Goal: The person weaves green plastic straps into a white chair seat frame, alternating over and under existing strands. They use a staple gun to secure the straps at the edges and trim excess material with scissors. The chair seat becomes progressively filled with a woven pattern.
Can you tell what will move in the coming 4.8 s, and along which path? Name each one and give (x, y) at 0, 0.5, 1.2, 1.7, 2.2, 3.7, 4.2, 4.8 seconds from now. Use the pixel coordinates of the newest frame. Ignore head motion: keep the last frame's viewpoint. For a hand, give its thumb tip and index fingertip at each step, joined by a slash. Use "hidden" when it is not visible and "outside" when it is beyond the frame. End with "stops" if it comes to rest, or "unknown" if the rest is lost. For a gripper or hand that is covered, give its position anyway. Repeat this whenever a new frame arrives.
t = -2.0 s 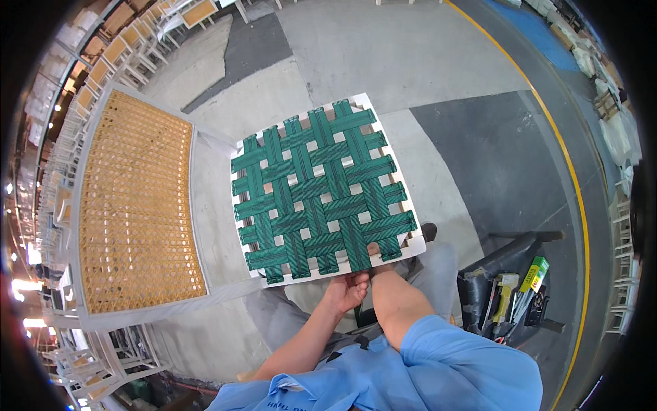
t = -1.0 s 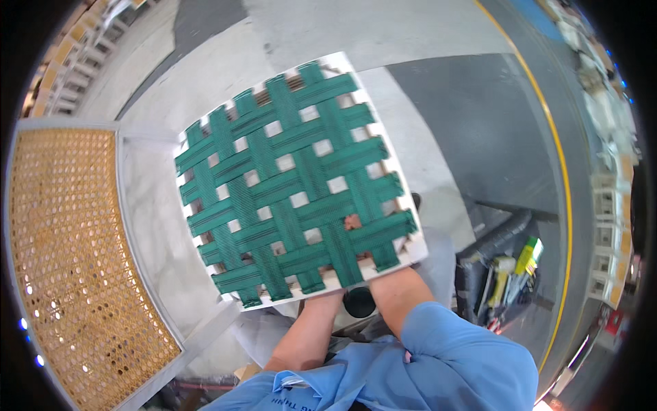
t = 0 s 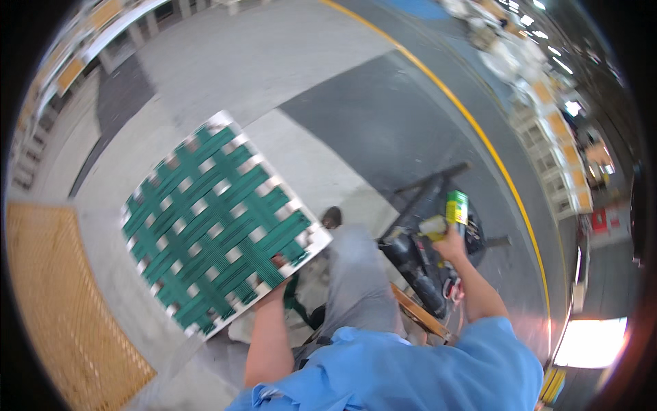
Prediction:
yellow pneumatic staple gun: (435, 232) (340, 288) (290, 303) (275, 317) (322, 325) (252, 351) (442, 282) (451, 237)
loose green webbing strap: (293, 298) (294, 269) (269, 308) (270, 309) (296, 276) (256, 305) (275, 302) (274, 301)
left hand: (249, 255)/(257, 247) (248, 252)/(261, 241) (252, 252)/(262, 242) (254, 250)/(263, 242) (293, 286)/(289, 278) (246, 257)/(261, 262) (275, 293)/(262, 281) (267, 295)/(251, 284)
right hand: (433, 241)/(445, 224) (341, 295)/(340, 281) (297, 306)/(307, 292) (291, 314)/(299, 297) (329, 298)/(334, 290) (284, 307)/(292, 294) (406, 254)/(409, 240) (421, 222)/(420, 226)

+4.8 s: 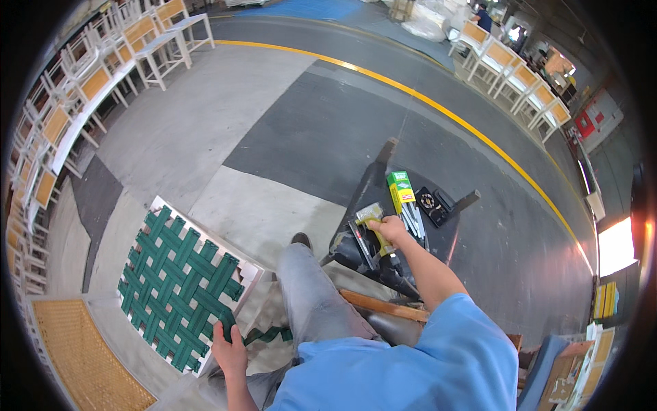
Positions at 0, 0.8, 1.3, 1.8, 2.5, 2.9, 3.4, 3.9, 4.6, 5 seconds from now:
yellow pneumatic staple gun: (374, 229) (365, 243) stops
red and white handled scissors: hidden (446, 267) (250, 297) (241, 299) (338, 254) (427, 251) (392, 300) stops
loose green webbing strap: (241, 331) (240, 338) (226, 339) (229, 344) (238, 356) (238, 329) (229, 304) (214, 303) (279, 293) (281, 317)
left hand: (232, 327)/(220, 322) (225, 325)/(232, 324) (198, 319)/(211, 317) (202, 321)/(214, 318) (209, 339)/(212, 333) (215, 313)/(221, 305) (228, 319)/(210, 305) (216, 332)/(222, 324) (292, 342)/(294, 335) (288, 352)/(287, 346)
right hand: (367, 222)/(371, 226) (439, 274)/(444, 258) (280, 299)/(266, 278) (261, 291)/(247, 285) (332, 263)/(345, 245) (419, 253)/(427, 242) (239, 314)/(231, 307) (272, 240)/(265, 244) (224, 220)/(232, 229) (243, 249)/(250, 254)

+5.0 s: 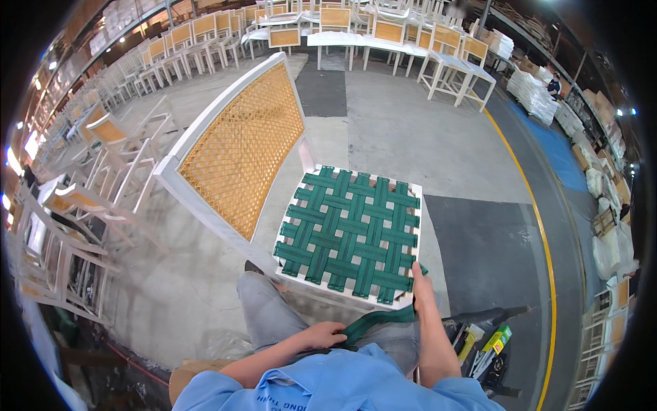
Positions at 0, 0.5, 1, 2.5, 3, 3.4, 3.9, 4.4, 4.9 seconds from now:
loose green webbing strap: (378, 319) (392, 300) (383, 272) (354, 234) (365, 265) (377, 264) (403, 281) (371, 263) (367, 257)
left hand: (350, 339)/(350, 334) (365, 290)/(379, 292) (357, 228)/(356, 229) (352, 222)/(352, 227) (342, 180)/(346, 184) (334, 190)/(337, 190) (343, 193)/(340, 194) (339, 182)/(345, 186) (339, 198)/(340, 204)
right hand: (418, 262)/(411, 268) (397, 295)/(385, 308) (402, 316)/(398, 304) (364, 217)/(348, 227) (360, 283)/(381, 276) (394, 271)/(390, 261) (443, 329)/(436, 309) (400, 239)/(400, 230) (353, 195)/(353, 192)

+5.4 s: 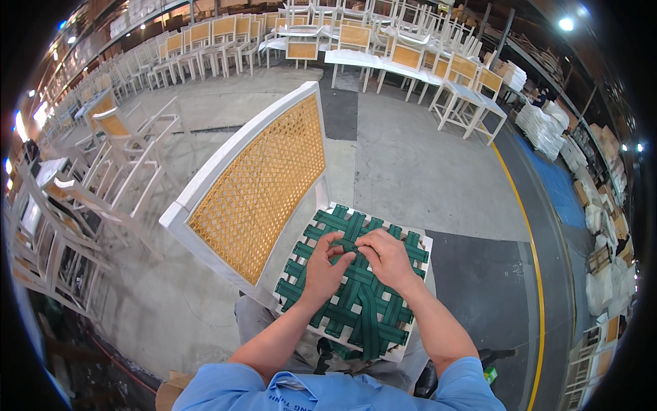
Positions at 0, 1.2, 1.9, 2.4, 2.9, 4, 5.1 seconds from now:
yellow pneumatic staple gun: hidden hidden (476, 361) (460, 377) (481, 301) (331, 200) (328, 202)
loose green webbing strap: (366, 303) (361, 282) (373, 306) (375, 307) (364, 300) (359, 290) (360, 291)
left hand: (347, 250)/(347, 246) (333, 232)/(327, 216) (326, 225)/(322, 209) (334, 226)/(328, 209) (335, 226)/(327, 210) (334, 226)/(329, 213) (330, 228)/(329, 225)
right hand: (362, 248)/(359, 242) (328, 212)/(330, 209) (455, 369)/(456, 369) (448, 383)/(460, 381) (481, 300)/(485, 297) (331, 203)/(337, 208) (328, 207)/(334, 211)

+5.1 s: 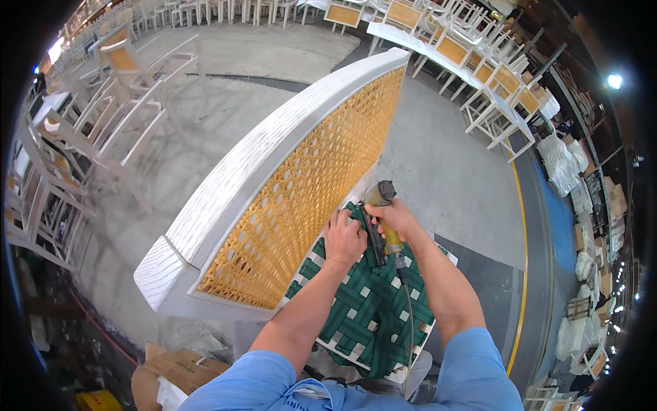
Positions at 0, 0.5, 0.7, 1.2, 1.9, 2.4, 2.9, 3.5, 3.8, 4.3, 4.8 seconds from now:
white chair with cane back and webbed seat: (366, 283) (366, 283) (366, 283) (369, 254) (382, 241) (391, 251) (391, 251) (387, 244) (384, 243) (381, 237) (375, 232)
yellow pneumatic staple gun: (384, 217) (455, 262) (489, 362) (431, 399) (436, 409) stops
loose green webbing strap: (387, 321) (389, 322) (389, 322) (389, 322) (389, 322) (370, 341) (357, 313) (378, 337) (374, 340) (369, 326) (357, 316)
left hand: (360, 230)/(360, 225) (352, 217)/(354, 209) (340, 261)/(345, 263) (321, 302)/(327, 304) (326, 249)/(317, 242) (348, 366)/(342, 376) (327, 311)/(327, 310) (339, 274)/(332, 282) (335, 273)/(330, 281) (336, 273)/(332, 282) (353, 342)/(331, 341)
right hand: (367, 207)/(372, 214) (440, 254)/(437, 254) (480, 346)/(476, 346) (440, 389)/(431, 391) (435, 364)/(442, 359) (383, 308)/(365, 311) (367, 275)/(358, 283) (364, 344)/(351, 353) (354, 355)/(340, 365) (349, 349)/(340, 359) (336, 339)/(329, 343)

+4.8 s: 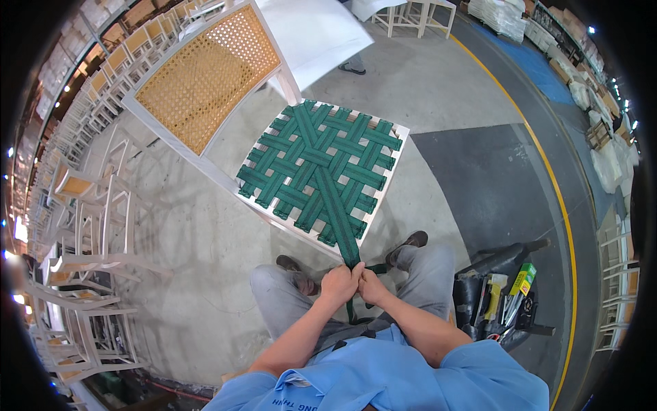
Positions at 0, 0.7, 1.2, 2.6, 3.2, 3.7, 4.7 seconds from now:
yellow pneumatic staple gun: (494, 295) (496, 291) (499, 287) (369, 247) (400, 253) (376, 244) (363, 246)
loose green webbing strap: (344, 236) (341, 234) (346, 230) (349, 227) (339, 243) (326, 239) (322, 242)
left hand: (364, 265)/(348, 277) (353, 264)/(339, 275) (362, 265)/(351, 274) (368, 266)/(365, 272) (357, 251)/(360, 262) (342, 200)/(351, 211) (339, 202)/(348, 210)
right hand: (351, 272)/(348, 279) (493, 285)/(499, 283) (492, 289)/(502, 274) (355, 250)/(363, 248) (388, 246)/(392, 247) (364, 236)/(369, 240) (352, 244)/(358, 245)

